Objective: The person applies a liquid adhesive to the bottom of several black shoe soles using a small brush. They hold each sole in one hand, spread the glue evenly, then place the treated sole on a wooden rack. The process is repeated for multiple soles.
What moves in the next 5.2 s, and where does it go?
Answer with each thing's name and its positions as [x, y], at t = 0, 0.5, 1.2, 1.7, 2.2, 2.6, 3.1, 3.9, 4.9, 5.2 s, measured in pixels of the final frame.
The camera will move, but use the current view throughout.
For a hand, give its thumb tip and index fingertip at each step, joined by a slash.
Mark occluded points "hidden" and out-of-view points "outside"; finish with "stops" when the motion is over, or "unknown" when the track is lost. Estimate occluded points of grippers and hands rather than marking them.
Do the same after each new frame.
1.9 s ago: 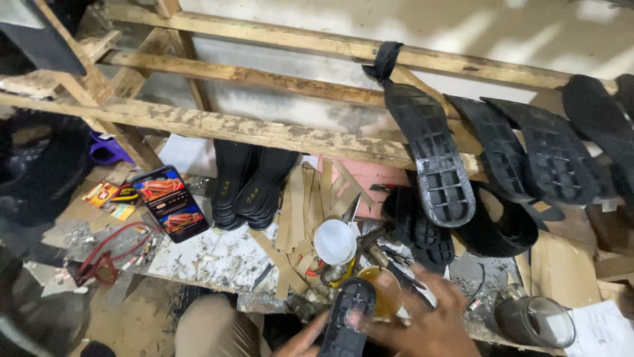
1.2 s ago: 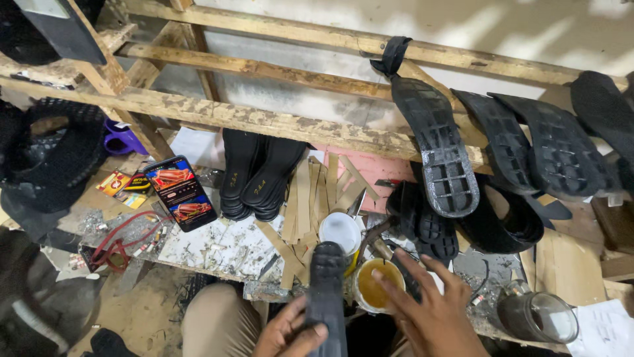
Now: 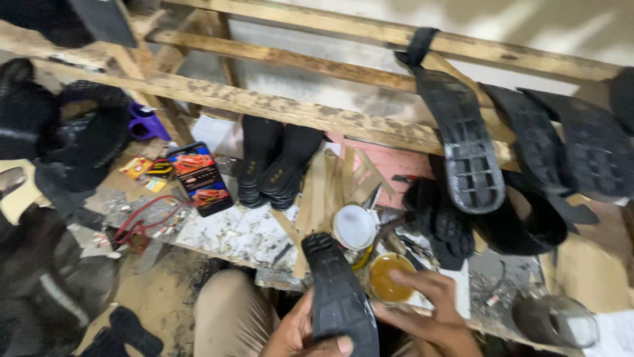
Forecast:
black rubber shoe sole: [340, 302] [329, 291] [316, 242] [359, 297] [342, 295] [349, 285] [345, 286] [342, 293] [341, 283] [330, 289]
left hand: [343, 340]/[341, 280] [344, 320]/[328, 258] [293, 284]/[268, 242] [362, 286]/[359, 253] [345, 275]/[342, 244] [347, 298]/[344, 256] [345, 296]/[341, 259] [340, 313]/[336, 263] [286, 268]/[350, 262] [281, 267]/[335, 250]
right hand: [386, 333]/[376, 320] [393, 316]/[368, 308] [396, 310]/[400, 288] [412, 301]/[396, 280] [390, 317]/[384, 296] [403, 299]/[390, 265] [404, 337]/[373, 317] [407, 304]/[398, 295] [409, 297]/[361, 274] [388, 308]/[385, 270]

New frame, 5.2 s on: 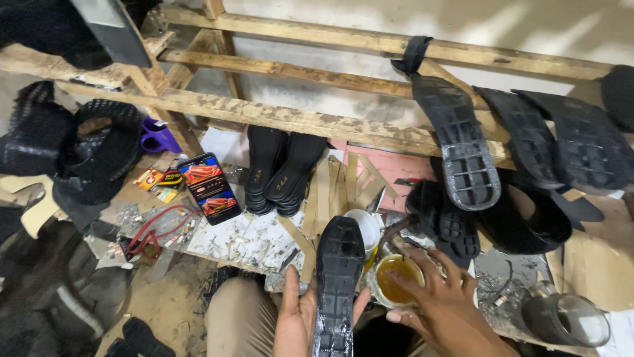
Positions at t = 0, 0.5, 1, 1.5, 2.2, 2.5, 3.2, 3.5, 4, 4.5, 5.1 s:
black rubber shoe sole: [337, 293] [354, 289] [369, 294] [359, 301] [255, 237] outside outside outside outside hidden hidden
left hand: [288, 272]/[340, 254] [297, 276]/[354, 262] [312, 280]/[368, 269] [304, 275]/[358, 258] [181, 241]/[230, 197] outside/[103, 320] outside outside outside outside [458, 239]/[447, 205]
right hand: [394, 310]/[390, 272] [408, 307]/[392, 289] [407, 320]/[370, 302] [400, 304]/[353, 286] [374, 288]/[335, 298] [373, 279]/[355, 256] [368, 297]/[358, 265] [357, 300]/[349, 264] [358, 314]/[347, 279] outside/[349, 320] [427, 353]/[436, 311]

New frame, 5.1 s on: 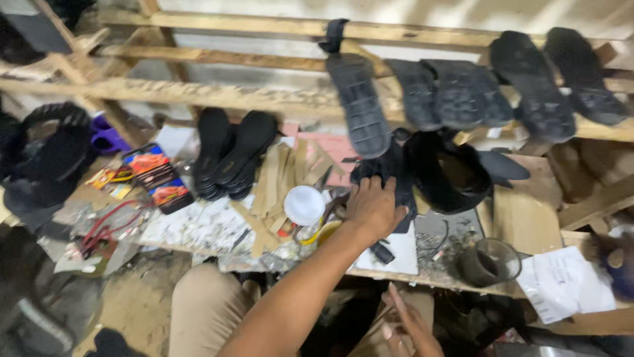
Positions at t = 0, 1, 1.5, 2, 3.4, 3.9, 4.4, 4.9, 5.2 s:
black rubber shoe sole: [394, 193] [334, 284] [285, 266] [301, 267] [302, 262] [273, 254] [286, 222] [303, 282] [296, 297]
left hand: [403, 211]/[391, 181] [346, 319]/[329, 274] [287, 288]/[281, 252] [298, 282]/[295, 255] [306, 283]/[291, 248] [293, 265]/[243, 246] [281, 280]/[251, 234] [296, 280]/[288, 249] [301, 302]/[295, 274]
right hand: [386, 325]/[394, 285] [372, 287]/[404, 234] [359, 267]/[353, 246] [375, 272]/[369, 257] [340, 284]/[324, 273] [337, 300]/[321, 288] [350, 278]/[359, 257] [324, 306]/[342, 244] [349, 281]/[350, 241]

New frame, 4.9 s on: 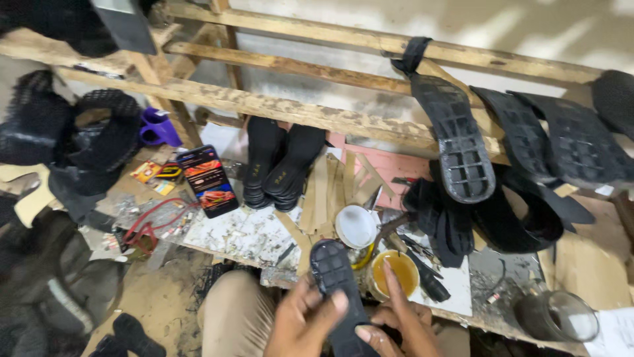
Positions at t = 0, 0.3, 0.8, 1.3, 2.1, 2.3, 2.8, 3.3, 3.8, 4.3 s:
black rubber shoe sole: [342, 305] [330, 317] [359, 323] [357, 320] [345, 303] [340, 296] [355, 298] [344, 300] [355, 295] [354, 299]
left hand: [340, 306]/[329, 269] [336, 324]/[328, 292] [354, 340]/[350, 296] [351, 335]/[347, 289] [348, 325]/[342, 285] [349, 328]/[341, 286] [362, 337]/[362, 294] [348, 321]/[341, 281] [365, 340]/[360, 289] [361, 335]/[358, 286]
right hand: [360, 332]/[382, 269] [389, 311]/[394, 269] [404, 317]/[385, 295] [412, 307]/[385, 297] [394, 302]/[397, 277] [407, 298]/[397, 294] [393, 313]/[377, 301] [394, 300]/[396, 280] [404, 304]/[383, 295] [403, 315]/[388, 311]

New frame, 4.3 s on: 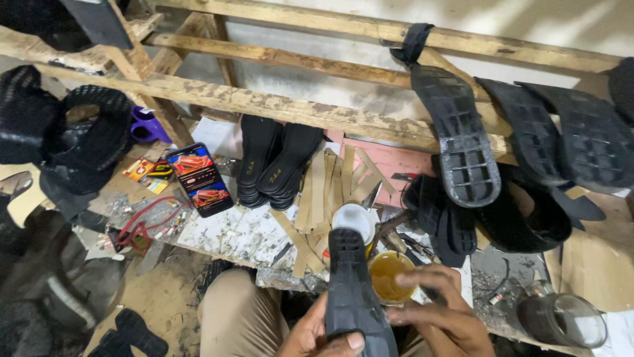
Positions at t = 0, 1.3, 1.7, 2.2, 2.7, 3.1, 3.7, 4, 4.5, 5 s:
black rubber shoe sole: [353, 299] [318, 285] [333, 289] [315, 275] [303, 262] [306, 277] [348, 317] [328, 309] [325, 296] [340, 297]
left hand: [359, 337]/[357, 286] [334, 312]/[314, 257] [349, 320]/[326, 258] [338, 300]/[304, 245] [332, 290]/[294, 242] [303, 279]/[276, 236] [351, 313]/[354, 276] [331, 293]/[328, 262] [336, 303]/[323, 264] [342, 311]/[342, 274]
right hand: [403, 317]/[387, 313] [398, 316]/[403, 298] [392, 304]/[380, 302] [388, 327]/[379, 328] [358, 322]/[367, 299] [400, 294]/[400, 278] [403, 304]/[380, 298] [386, 328]/[370, 314] [386, 304]/[391, 264] [392, 324]/[377, 295]

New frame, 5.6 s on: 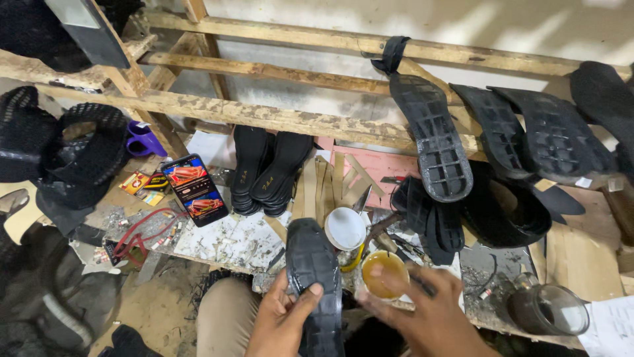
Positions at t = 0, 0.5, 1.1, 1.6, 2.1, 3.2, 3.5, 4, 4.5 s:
black rubber shoe sole: [316, 291] [335, 300] [341, 298] [340, 294] [334, 282] [338, 286] [333, 281] [362, 293] [319, 293]
left hand: [323, 293]/[317, 264] [338, 324]/[330, 272] [328, 317]/[331, 271] [287, 278]/[344, 264] [280, 258]/[341, 240] [282, 270]/[338, 248] [273, 264]/[326, 237] [282, 288]/[357, 266] [247, 271]/[306, 235]
right hand: [380, 334]/[361, 296] [394, 307]/[381, 292] [401, 315]/[359, 289] [381, 315]/[338, 302] [364, 338]/[346, 320] [360, 340]/[339, 317] [348, 341]/[345, 323] [423, 267]/[358, 251] [356, 349]/[338, 338]

